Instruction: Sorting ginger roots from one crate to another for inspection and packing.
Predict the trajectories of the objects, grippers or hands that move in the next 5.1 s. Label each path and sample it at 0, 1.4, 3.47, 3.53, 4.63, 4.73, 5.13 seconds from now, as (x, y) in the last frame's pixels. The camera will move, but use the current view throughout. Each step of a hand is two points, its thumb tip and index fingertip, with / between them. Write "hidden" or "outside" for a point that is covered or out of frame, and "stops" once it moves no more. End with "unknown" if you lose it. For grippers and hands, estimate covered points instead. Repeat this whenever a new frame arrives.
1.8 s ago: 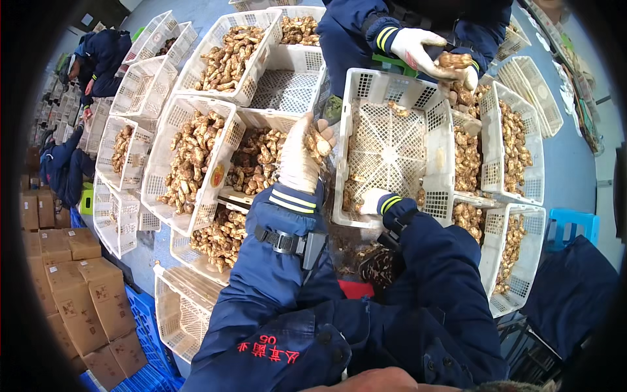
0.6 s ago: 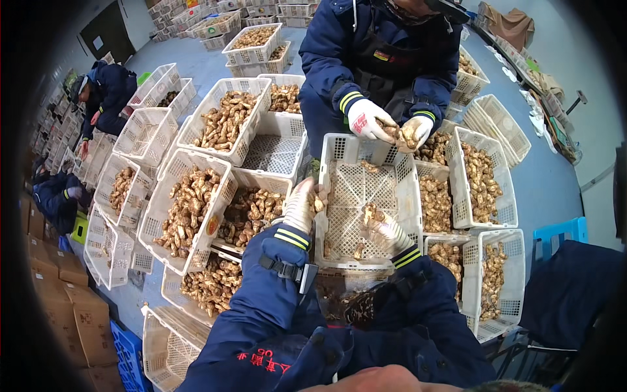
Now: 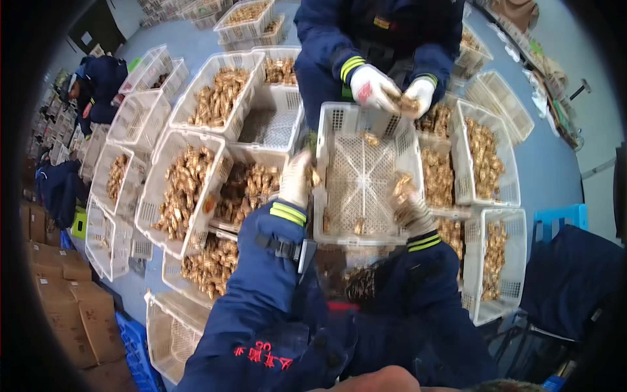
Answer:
handful of ginger roots: (313, 176) (319, 173) (289, 173) (289, 174) (291, 164) (322, 153) (372, 230)
ginger root: (401, 188) (388, 190) hidden hidden hidden hidden hidden
ginger root: (326, 223) (326, 223) (326, 223) (326, 223) (331, 224) (355, 206) (412, 216)
left hand: (306, 152)/(307, 151) (314, 147)/(315, 145) (284, 145)/(291, 145) (287, 146)/(294, 145) (306, 158)/(300, 144) (331, 161)/(327, 138) (476, 351)/(509, 341)
right hand: (400, 188)/(390, 176) (389, 186)/(382, 181) (361, 224)/(362, 221) (359, 221)/(361, 218) (335, 213)/(334, 210) (353, 193)/(346, 194) (400, 209)/(400, 200)

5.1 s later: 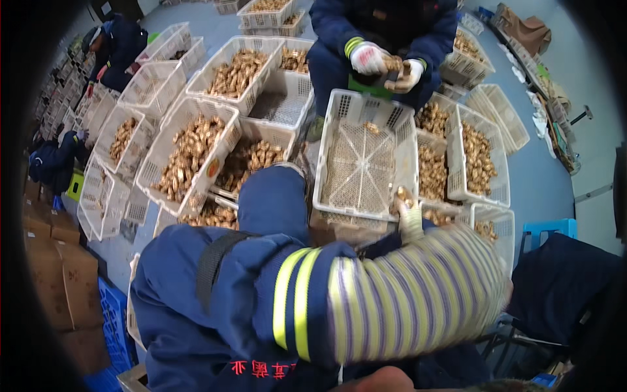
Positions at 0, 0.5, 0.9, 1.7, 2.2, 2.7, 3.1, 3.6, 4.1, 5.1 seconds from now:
handful of ginger roots: (370, 177) (459, 322) (412, 260) (361, 198) (344, 208) (342, 204) (332, 197) (343, 198) (340, 203) (336, 199)
ginger root: (404, 196) (404, 195) (389, 190) (386, 217) (376, 210) (360, 200) (353, 199) (359, 200) (354, 206) (361, 197)
left hand: (473, 279)/(503, 270) (450, 322)/(458, 313) (438, 292)/(461, 270) (365, 199)/(367, 183) (344, 192)/(349, 192) (341, 187)/(349, 187) (327, 182)/(336, 180) (341, 185)/(348, 182) (342, 192)/(347, 185) (335, 186)/(337, 186)
right hand: (392, 194)/(392, 187) (396, 196)/(403, 185) (386, 194)/(392, 181) (385, 191)/(371, 198) (380, 193)/(368, 185) (373, 185)/(360, 180) (348, 202)/(352, 192) (354, 202)/(357, 190) (342, 207)/(342, 204) (355, 198)/(352, 200)

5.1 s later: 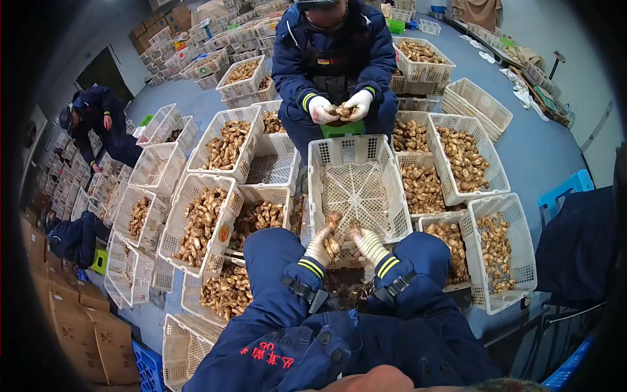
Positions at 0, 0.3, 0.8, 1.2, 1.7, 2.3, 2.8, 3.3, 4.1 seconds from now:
handful of ginger roots: (332, 236) (329, 236) (331, 235) (333, 235) (328, 235) (328, 237) (341, 245) stops
left hand: (327, 225)/(331, 225) (325, 224)/(328, 223) (329, 226)/(331, 220) (330, 227)/(334, 220) (324, 225)/(326, 221) (327, 227)/(331, 224) (342, 234)/(345, 226) (351, 249)/(348, 241) (349, 242)/(341, 237)
right hand: (349, 231)/(349, 234) (344, 236)/(352, 227) (347, 243)/(349, 231) (347, 245)/(349, 229) (346, 240)/(348, 225) (357, 219)/(355, 214) (350, 226)/(352, 214) (343, 239)/(346, 225) (369, 212)/(357, 215)

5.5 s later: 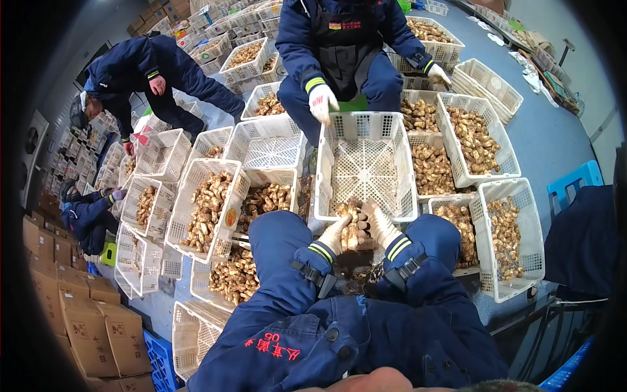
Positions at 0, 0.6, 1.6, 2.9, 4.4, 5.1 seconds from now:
white plastic crate: (364, 168) (364, 168) (364, 168) (369, 168) (318, 185) (355, 200)
handful of ginger roots: (351, 225) (348, 234) (268, 218) hidden hidden hidden
ginger root: (368, 210) (403, 176) hidden hidden hidden hidden
left hand: (348, 212)/(362, 216) (342, 211)/(361, 216) (245, 207)/(261, 195) (342, 215)/(349, 219) (301, 228)/(278, 212) (337, 234)/(346, 224)
right hand: (371, 198)/(354, 205) (413, 176)/(399, 171) (390, 186)/(387, 183) (438, 167)/(429, 161) (345, 235)/(346, 233) (322, 239)/(319, 232)

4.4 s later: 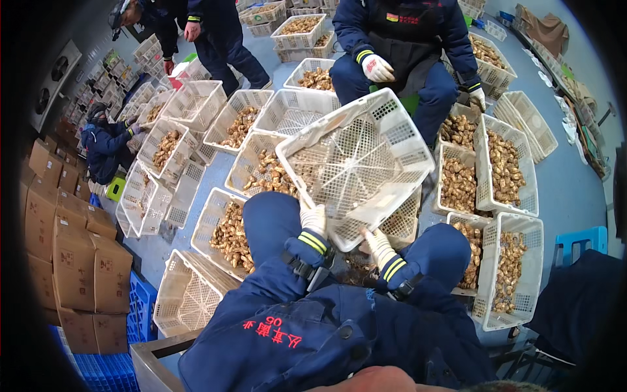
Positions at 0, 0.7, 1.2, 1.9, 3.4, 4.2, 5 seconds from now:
white plastic crate: (355, 167) (390, 188) (342, 116) (241, 116) (253, 104) stops
left hand: (324, 205)/(305, 183) (362, 219)/(374, 211) (275, 168)/(259, 149) (233, 154)/(235, 154) (214, 284)/(210, 287) (206, 292)/(209, 295) (215, 297)/(209, 297)
right hand: (364, 223)/(364, 222) (340, 221)/(337, 214) (347, 231)/(347, 225) (372, 260)/(373, 259) (361, 233)/(361, 230) (367, 234)/(368, 229) (364, 236)/(362, 234)

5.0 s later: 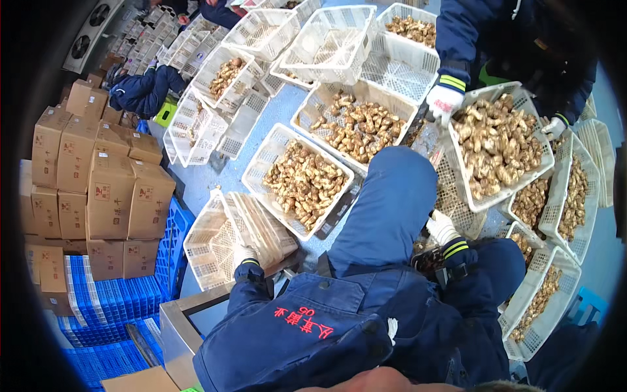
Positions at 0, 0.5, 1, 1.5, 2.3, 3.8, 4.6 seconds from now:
white plastic crate: (218, 245) (215, 229) (211, 231) (210, 234) (206, 233) (222, 136) (249, 122)
left hand: (248, 245)/(242, 244) (238, 215)/(234, 214) (227, 212)/(225, 212) (218, 223)/(218, 221) (212, 232)/(216, 229) (204, 184)/(203, 180) (284, 147)/(267, 130)
right hand: (423, 215)/(421, 211) (409, 206)/(413, 201) (408, 205)/(414, 199) (411, 209)/(416, 203) (412, 211)/(415, 205) (420, 214)/(424, 209) (429, 226)/(436, 224)

